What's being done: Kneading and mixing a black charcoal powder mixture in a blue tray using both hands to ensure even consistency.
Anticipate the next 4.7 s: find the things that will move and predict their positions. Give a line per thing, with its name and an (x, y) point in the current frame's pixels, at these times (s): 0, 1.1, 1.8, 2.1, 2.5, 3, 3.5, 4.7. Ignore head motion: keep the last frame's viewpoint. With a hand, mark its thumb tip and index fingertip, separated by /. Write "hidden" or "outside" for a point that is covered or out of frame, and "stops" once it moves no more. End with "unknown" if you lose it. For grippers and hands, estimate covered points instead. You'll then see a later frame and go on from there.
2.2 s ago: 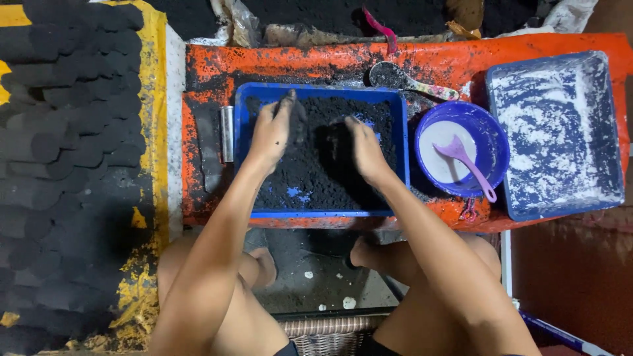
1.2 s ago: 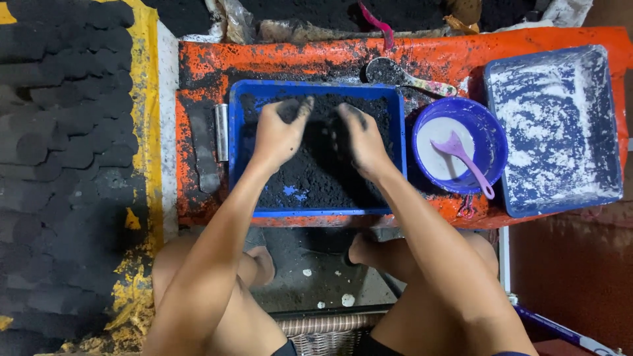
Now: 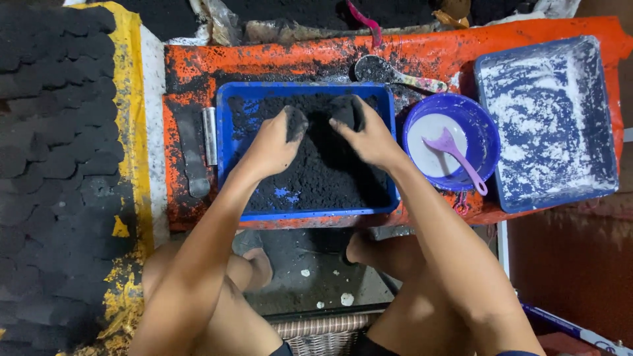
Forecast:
left hand: (299, 131)/(302, 128) (284, 144)/(289, 145) (285, 150)/(283, 122) (288, 136)/(286, 136) (279, 131)/(276, 120) (280, 130)/(282, 114) (282, 132)/(278, 119) (268, 158)/(263, 160)
right hand: (332, 119)/(334, 105) (345, 104)/(343, 126) (336, 124)/(327, 126) (341, 112)/(347, 140) (320, 145)/(314, 132) (290, 203)/(282, 191) (315, 165)/(322, 152) (339, 128)/(343, 136)

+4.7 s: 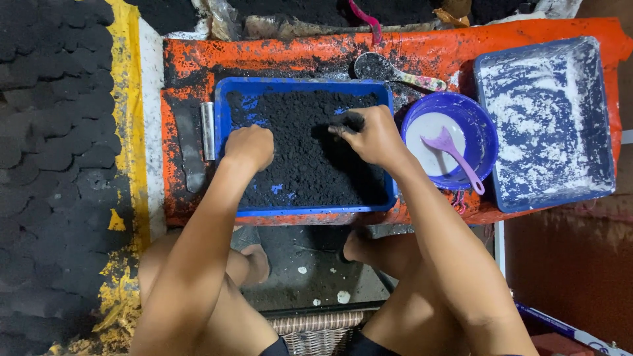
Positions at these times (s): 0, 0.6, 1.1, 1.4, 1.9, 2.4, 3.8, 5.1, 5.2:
left hand: (265, 153)/(260, 155) (252, 144)/(251, 133) (257, 139)/(259, 134) (262, 133)/(264, 134) (294, 168)/(300, 132) (309, 199)/(308, 135) (303, 164)/(298, 143) (307, 132)/(303, 138) (309, 129)/(304, 141)
right hand: (335, 123)/(339, 131) (339, 123)/(343, 130) (339, 124)/(344, 133) (329, 150)/(331, 134) (327, 152)/(323, 147) (308, 197)/(310, 122) (327, 143)/(337, 140) (344, 117)/(350, 124) (344, 123)/(347, 129)

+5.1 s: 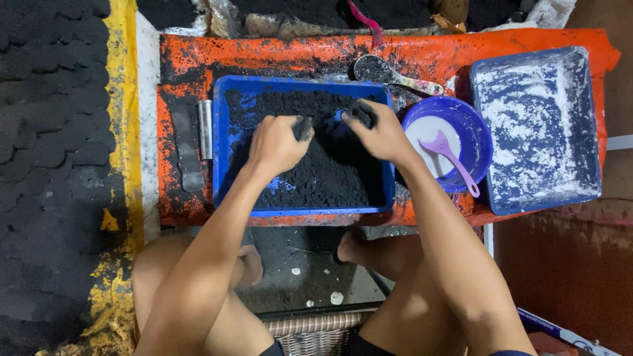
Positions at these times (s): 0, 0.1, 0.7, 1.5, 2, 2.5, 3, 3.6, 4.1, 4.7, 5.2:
black charcoal powder mixture: (316, 151) (317, 151) (311, 148) (314, 148) (315, 148) (312, 147) (312, 148) (312, 148) (313, 152) (313, 162) (321, 174)
left hand: (309, 133)/(304, 139) (311, 130)/(305, 142) (303, 141)/(296, 146) (301, 144)/(300, 121) (301, 140)/(300, 143) (292, 154)/(291, 123) (293, 128)/(289, 139) (286, 129)/(286, 133) (283, 143)/(287, 119) (281, 166)/(285, 160) (258, 217)/(265, 187)
right hand: (347, 119)/(353, 126) (347, 124)/(349, 131) (326, 118)/(334, 129) (340, 121)/(337, 103) (332, 104)/(349, 132) (333, 125)/(342, 127) (339, 107)/(344, 132) (341, 100)/(351, 131) (354, 120)/(345, 106) (349, 174)/(348, 158) (337, 251)/(337, 227)

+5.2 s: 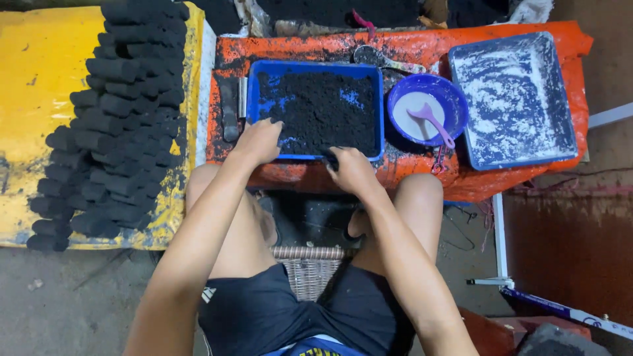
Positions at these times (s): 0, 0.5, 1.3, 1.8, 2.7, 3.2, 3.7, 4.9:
black charcoal powder mixture: (318, 113) (318, 118) (317, 116) (316, 110) (318, 81) (322, 100) (319, 75) (315, 104)
left hand: (274, 147)/(280, 128) (268, 190)/(271, 186) (294, 178)/(294, 164) (293, 122)/(291, 114) (305, 99)/(309, 88) (311, 115)/(310, 88) (313, 116)/(311, 88) (299, 101)/(301, 82)
right hand: (328, 167)/(329, 153) (338, 161)/(341, 148) (340, 149)/(340, 139) (339, 125)/(337, 121) (283, 105)/(283, 101) unknown

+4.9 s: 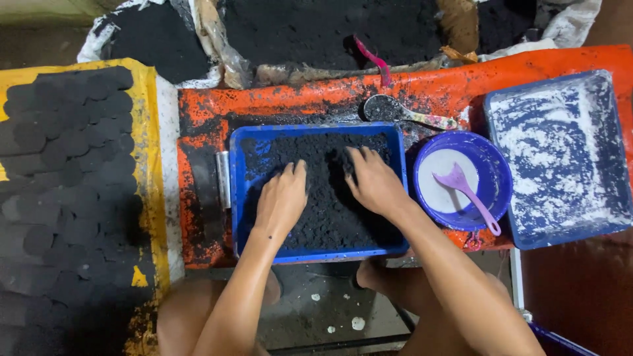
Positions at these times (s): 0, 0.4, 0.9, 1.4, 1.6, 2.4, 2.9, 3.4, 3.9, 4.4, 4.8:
black charcoal powder mixture: (322, 193) (323, 191) (324, 191) (325, 192) (326, 192) (327, 184) (317, 193) (321, 203) (322, 211) (320, 200) (319, 196)
left hand: (300, 190)/(300, 161) (296, 178)/(295, 164) (290, 187)/(291, 162) (296, 182)/(290, 161) (288, 188)/(288, 167) (290, 178)/(289, 163) (287, 193)/(289, 165) (298, 215)/(303, 192) (289, 239)/(286, 211) (299, 233)/(292, 196) (308, 237)/(305, 195)
right hand: (350, 176)/(348, 153) (348, 169)/(357, 173) (358, 170)/(359, 169) (367, 163)/(363, 164) (361, 168)/(356, 167) (297, 241)/(298, 184) (318, 210)/(308, 197) (340, 238)/(341, 202) (346, 244)/(353, 198) (333, 228)/(333, 197) (321, 253)/(318, 200)

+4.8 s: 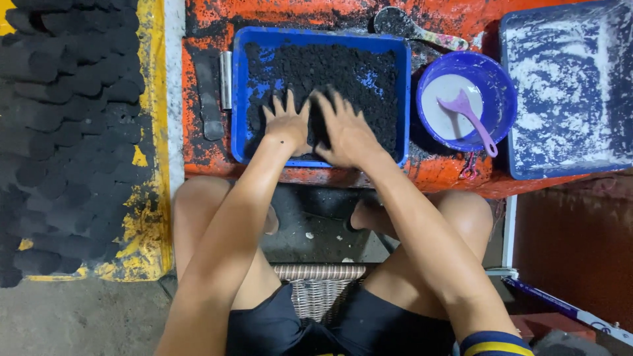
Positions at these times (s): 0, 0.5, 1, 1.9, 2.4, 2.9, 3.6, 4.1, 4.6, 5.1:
black charcoal powder mixture: (320, 97) (320, 99) (323, 100) (318, 94) (322, 95) (324, 101) (325, 97) (331, 92) (326, 83) (325, 88)
left hand: (306, 143)/(307, 100) (308, 118)/(319, 102) (309, 117)/(310, 92) (293, 145)/(296, 86) (301, 127)/(310, 99) (318, 137)/(301, 86) (313, 85)/(305, 81) (311, 74)/(317, 56) (308, 54)/(307, 60) (303, 61)/(305, 61)
right hand: (317, 151)/(319, 95) (330, 124)/(331, 119) (344, 105)/(351, 100) (312, 148)/(310, 87) (328, 122)/(335, 110) (338, 145)/(340, 96) (339, 89)/(346, 84) (357, 63)/(358, 68) (345, 50)/(341, 58) (348, 62)/(355, 69)

